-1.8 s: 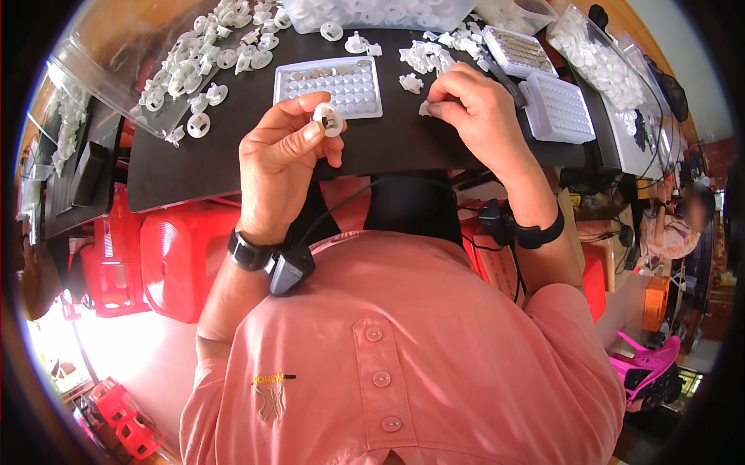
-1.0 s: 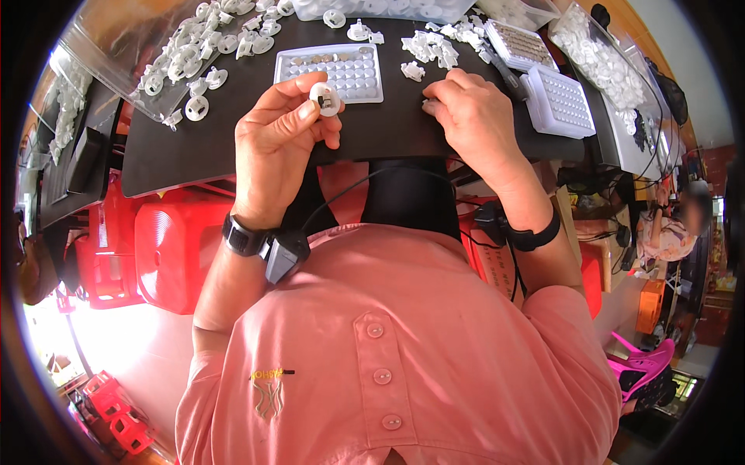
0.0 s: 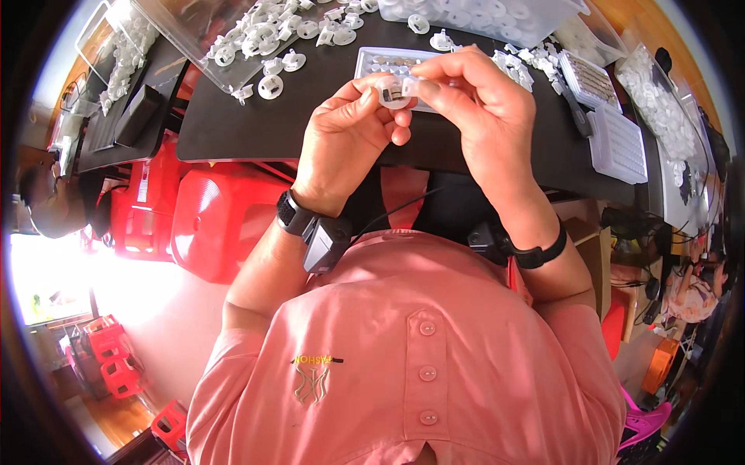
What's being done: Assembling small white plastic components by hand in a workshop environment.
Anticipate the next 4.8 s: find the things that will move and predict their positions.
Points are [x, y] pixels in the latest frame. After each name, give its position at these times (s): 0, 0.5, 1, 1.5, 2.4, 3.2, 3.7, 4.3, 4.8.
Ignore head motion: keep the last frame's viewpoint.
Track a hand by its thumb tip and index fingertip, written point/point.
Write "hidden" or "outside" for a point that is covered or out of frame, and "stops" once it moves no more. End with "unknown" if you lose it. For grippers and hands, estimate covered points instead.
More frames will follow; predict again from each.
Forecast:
white round plastic base: [393, 92] [390, 96] [393, 96] [392, 101] [394, 100] [394, 100] [397, 105] [401, 110] [393, 103]
small white plastic cover: [410, 86] [392, 89] [394, 88] [394, 91] hidden hidden hidden hidden hidden
left hand: [364, 89]/[391, 79] [364, 87]/[392, 80] [367, 87]/[394, 80] [365, 87]/[398, 81] [368, 83]/[401, 82] [370, 84]/[396, 85] [376, 89]/[401, 87] [379, 93]/[402, 90] [369, 92]/[394, 89]
right hand: [423, 88]/[423, 84] [401, 85]/[400, 88] [399, 90]/[404, 92] [410, 89]/[419, 96] [402, 91]/[404, 89] [396, 97]/[399, 93] [394, 93]/[394, 68] [401, 99]/[397, 76] [397, 98]/[398, 85]

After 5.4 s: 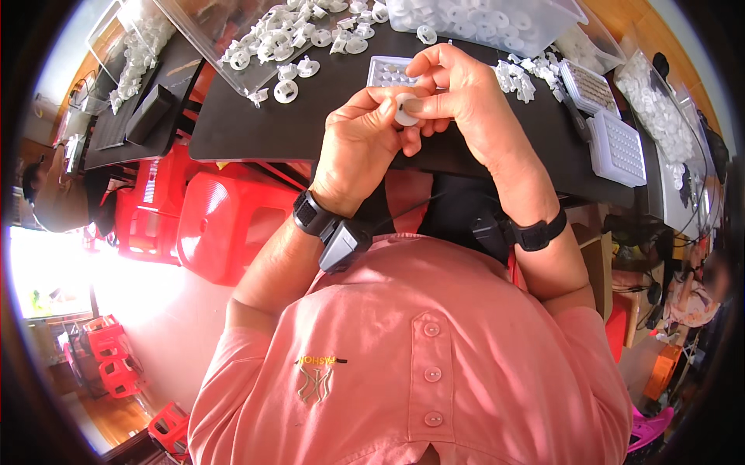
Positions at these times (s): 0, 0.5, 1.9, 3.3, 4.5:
white round plastic base: [257, 96] [257, 96] hidden [390, 110] [391, 117]
white round plastic base with open slot: [285, 91] [285, 91] [318, 83] [326, 66] [326, 66]
left hand: [390, 100]/[409, 97] [386, 94]/[406, 88] [325, 96]/[317, 61] [374, 99]/[379, 98] [364, 117]/[386, 104]
right hand: [413, 101]/[413, 77] [409, 104]/[417, 96] [400, 130]/[401, 122] [401, 101]/[408, 102] [402, 134]/[404, 108]

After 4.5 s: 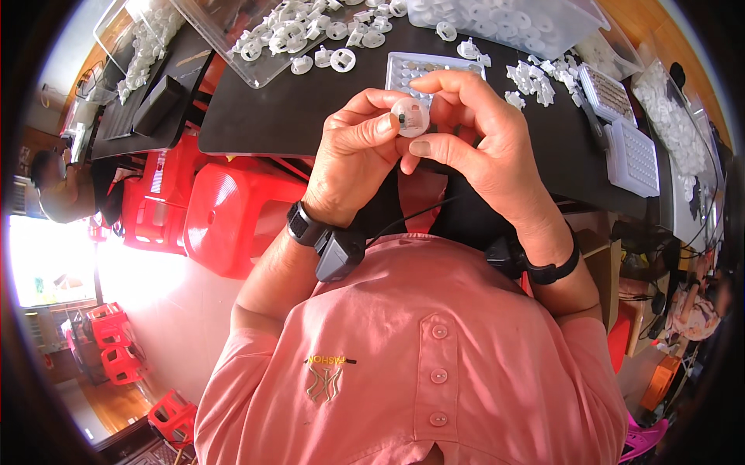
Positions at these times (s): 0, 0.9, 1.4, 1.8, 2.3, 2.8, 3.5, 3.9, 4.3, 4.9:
white round plastic base: [410, 117] [407, 81] [407, 81] [404, 83] [404, 87] [400, 87] [403, 85] [408, 87] [409, 84] [418, 68]
silver button battery: hidden hidden [451, 72] [427, 68] [415, 86] [407, 91] hidden hidden hidden hidden
left hand: [383, 117]/[405, 103] [388, 81]/[407, 72] [396, 84]/[408, 75] [388, 79]/[407, 75] [389, 80]/[407, 76] [382, 79]/[406, 76] [377, 77]/[406, 73] [381, 78]/[407, 77] [385, 74]/[412, 76] [419, 74]/[413, 68]
right hand: [421, 136]/[425, 109] [482, 58]/[477, 54] [459, 69]/[460, 66] [445, 67]/[445, 60] [419, 88]/[429, 92] [412, 95]/[417, 94] [413, 101]/[418, 91] [416, 100]/[421, 93] [417, 94]/[421, 90] [446, 96]/[447, 87]

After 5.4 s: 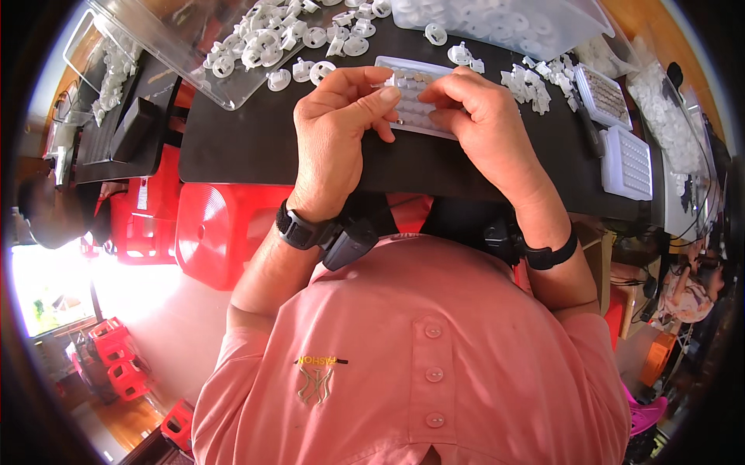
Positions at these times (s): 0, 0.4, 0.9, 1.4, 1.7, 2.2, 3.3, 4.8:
white round plastic base: [389, 86] [381, 95] [374, 97] [397, 111] [395, 117] [386, 123] [401, 111] [384, 106]
silver button battery: [399, 120] [408, 118] [418, 116] [429, 107] [400, 113] [387, 125] hidden hidden
silver button battery: hidden hidden hidden hidden hidden hidden [462, 83] [359, 187]
left hand: [390, 90]/[389, 78] [376, 97]/[377, 84] [367, 99]/[371, 86] [368, 110]/[392, 93] [371, 120]/[393, 96] [369, 125]/[385, 105] [384, 109]/[396, 100] [354, 108]/[381, 95]
right hand: [440, 113]/[434, 100] [416, 134]/[412, 125] [426, 124]/[425, 115] [438, 112]/[442, 104] [413, 115]/[420, 114] [396, 127]/[403, 125] [469, 83]/[465, 75] [368, 187]/[370, 176]

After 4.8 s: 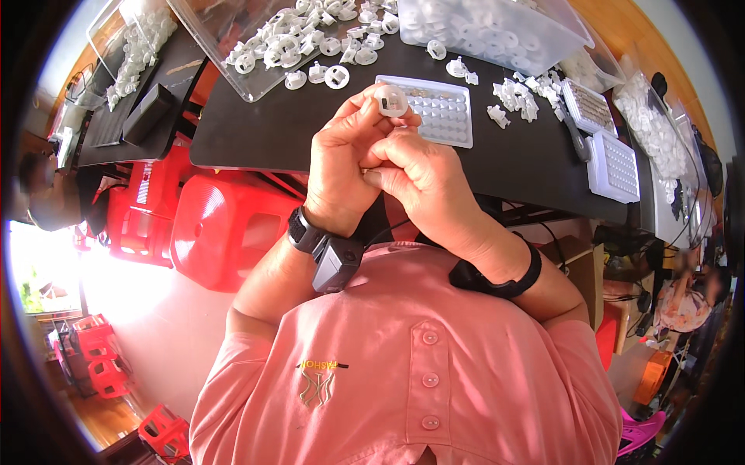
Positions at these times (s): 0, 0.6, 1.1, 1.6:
white round plastic base: [391, 101] [405, 124] [400, 124] [396, 121]
silver button battery: [364, 172] [412, 119] [404, 125] [398, 122]
left hand: [365, 100]/[388, 92] [383, 121]/[404, 113] stops
right hand: [373, 173]/[375, 162] [419, 120]/[423, 119] [410, 125]/[414, 123] [404, 119]/[410, 121]

